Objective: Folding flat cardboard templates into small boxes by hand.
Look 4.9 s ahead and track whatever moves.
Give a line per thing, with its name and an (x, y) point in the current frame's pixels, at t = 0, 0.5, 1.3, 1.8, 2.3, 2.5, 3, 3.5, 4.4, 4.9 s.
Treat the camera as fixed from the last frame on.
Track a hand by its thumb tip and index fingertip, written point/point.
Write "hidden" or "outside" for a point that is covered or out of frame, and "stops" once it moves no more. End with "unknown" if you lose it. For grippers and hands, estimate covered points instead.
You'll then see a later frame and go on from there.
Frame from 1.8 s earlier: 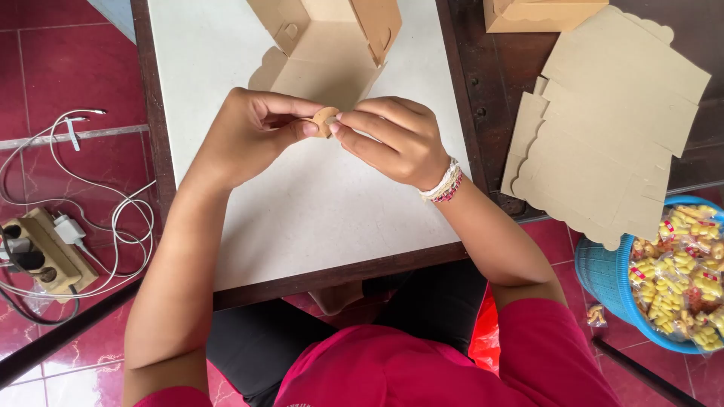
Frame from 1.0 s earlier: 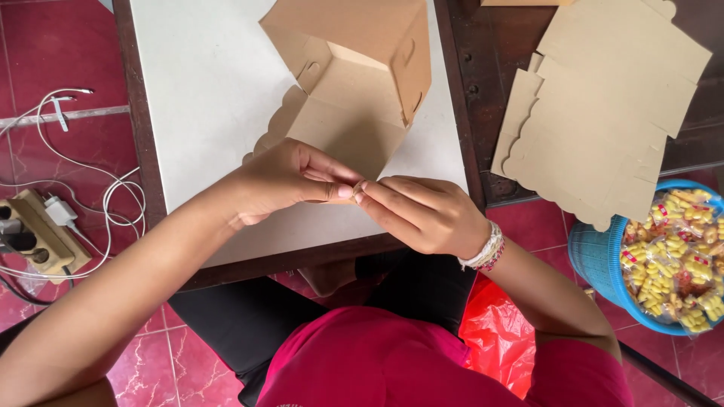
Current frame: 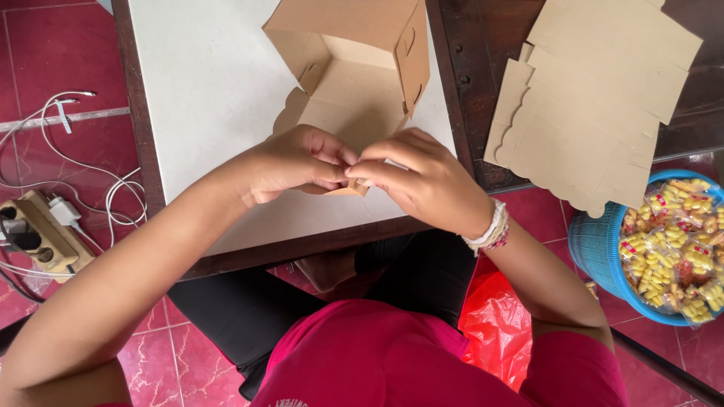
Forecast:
folded brown cardboard box: (353, 88) (361, 84) (354, 76) (382, 68) (391, 65) (380, 72) (365, 72) (368, 68) (364, 74) (363, 75)
left hand: (358, 179)/(366, 170) (334, 145)/(333, 123) (266, 107)/(263, 94) (343, 100)/(338, 104) (377, 135)/(376, 128) (386, 124)/(388, 125) (400, 134)/(396, 131) (402, 133)/(391, 119) (394, 133)/(390, 134) (399, 134)/(394, 136)
right hand: (364, 169)/(354, 172) (373, 158)/(376, 169) (433, 125)/(426, 104) (424, 116)/(450, 101) (418, 132)/(417, 141) (443, 127)/(440, 129) (428, 129)/(435, 128) (431, 122)/(438, 123) (424, 127)/(430, 131) (426, 127)/(429, 130)

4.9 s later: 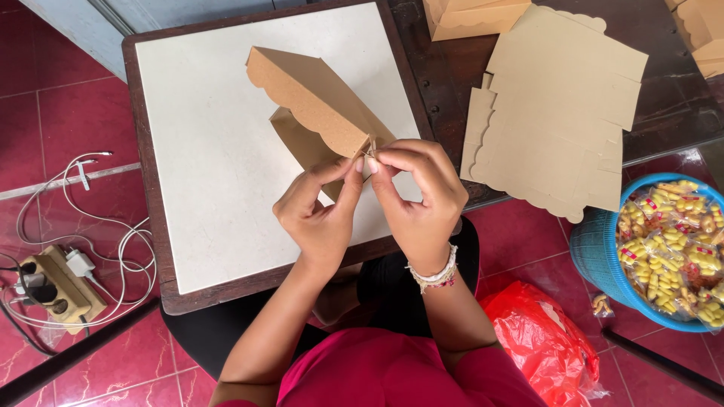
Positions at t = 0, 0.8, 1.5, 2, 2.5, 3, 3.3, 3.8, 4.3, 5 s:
folded brown cardboard box: (319, 115) (319, 138) (311, 152) (309, 135) (318, 139) (346, 149) (349, 144) (352, 175) (347, 186) (354, 189)
left hand: (359, 160)/(353, 162) (353, 163)/(351, 159) (365, 166)/(354, 161) (363, 167)/(354, 158) (395, 161)/(394, 169) (282, 146)/(248, 135) (279, 139)/(276, 113) (274, 152)/(290, 141) (270, 165)/(300, 154) (353, 239)/(338, 186)
right hand: (375, 151)/(376, 153) (375, 155)/(376, 157) (379, 159)/(382, 162) (374, 167)/(370, 167) (376, 172)/(390, 144) (394, 158)/(410, 114) (426, 150)/(429, 137) (418, 146)/(412, 140) (425, 172)/(399, 161) (375, 238)/(388, 183)

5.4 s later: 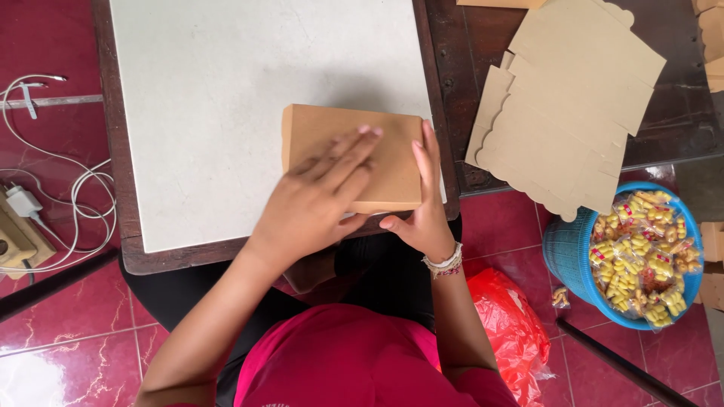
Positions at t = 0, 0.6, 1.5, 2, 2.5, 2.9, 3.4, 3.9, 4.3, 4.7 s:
folded brown cardboard box: (353, 156) (356, 148) (353, 141) (366, 146) (365, 144) (382, 147) outside outside outside outside
left hand: (368, 210)/(376, 164) (406, 196)/(430, 152) (421, 212)/(426, 162) (336, 156)/(337, 107) (350, 204)/(337, 122) (359, 194)/(360, 126) (509, 14)/outside outside outside outside
right hand: (375, 227)/(416, 137) (397, 205)/(437, 170) (446, 186)/(463, 168) (409, 169)/(413, 125) (406, 177)/(415, 140) (403, 194)/(435, 143) outside outside outside outside

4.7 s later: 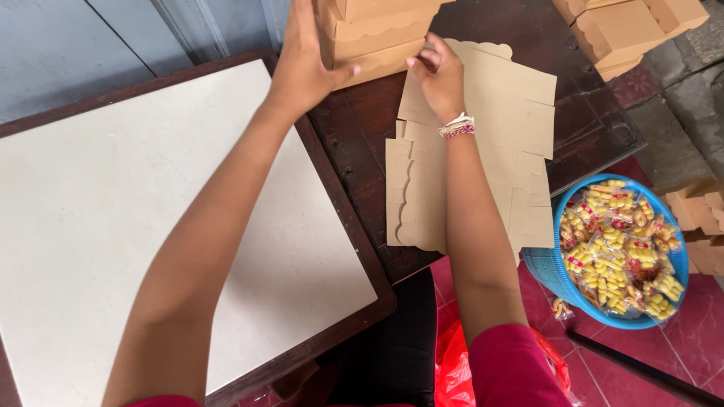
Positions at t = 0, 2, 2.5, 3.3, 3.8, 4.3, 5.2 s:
flat scalloped cardboard template: (489, 147) (489, 147) (487, 141) (513, 126) (680, 127) (301, 253) (258, 188)
left hand: (359, 67)/outside (343, 101)/(322, 51) (329, 295)/(345, 293) (325, 293)/(338, 294) (325, 306)/(343, 290) (287, 405)/outside (249, 338)/(256, 337)
right hand: (408, 61)/(414, 33) (514, 87)/(504, 80) (423, 250)/(428, 210) (561, 195)/(541, 210) outside outside (268, 344)/(267, 339)

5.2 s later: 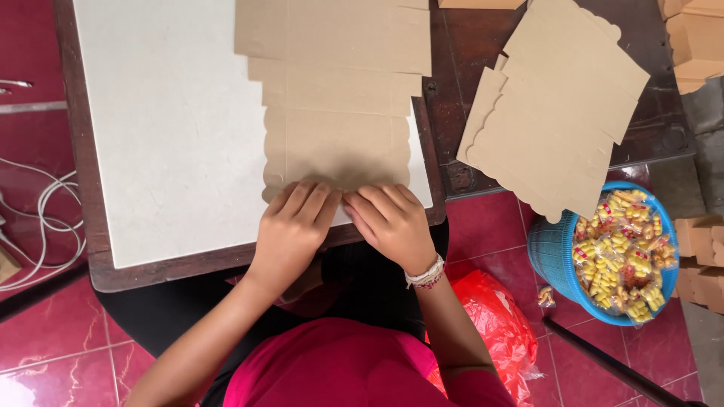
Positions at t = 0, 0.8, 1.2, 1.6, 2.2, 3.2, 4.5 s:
left hand: (330, 195)/(336, 196) (322, 185)/(325, 192) (326, 170)/(319, 176) (346, 184)/(343, 186) (328, 206)/(319, 174) (286, 188)/(272, 165) (282, 184)/(278, 178)
right hand: (346, 204)/(347, 199) (359, 189)/(355, 191) (355, 179)/(360, 163) (357, 182)/(359, 158) (335, 210)/(334, 174) (401, 197)/(399, 178) (390, 191)/(423, 194)

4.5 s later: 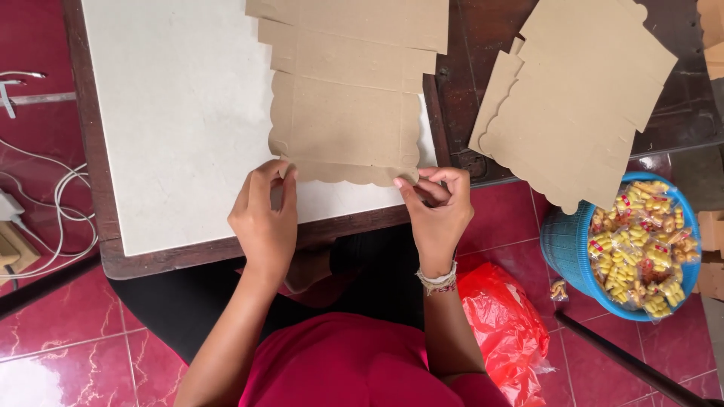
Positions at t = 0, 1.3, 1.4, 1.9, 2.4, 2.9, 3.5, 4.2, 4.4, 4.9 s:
flat scalloped cardboard template: (348, 74) (345, 82) (347, 80) (347, 65) (344, 54) (345, 61) (348, 67) (348, 76) (347, 75) (326, 91)
left hand: (287, 171)/(283, 165) (304, 192)/(302, 176) (304, 194)/(301, 177) (307, 201)/(303, 177) (323, 204)/(300, 169) (316, 195)/(315, 158) (328, 186)/(335, 160) (322, 175)/(312, 153) (320, 181)/(307, 162) (319, 212)/(288, 208)
right hand: (399, 179)/(432, 182) (387, 187)/(395, 167) (386, 189)/(393, 169) (385, 196)/(388, 170) (390, 199)/(383, 162) (390, 203)/(380, 164) (332, 192)/(340, 158) (377, 192)/(393, 159) (380, 190)/(386, 165) (396, 183)/(391, 177)

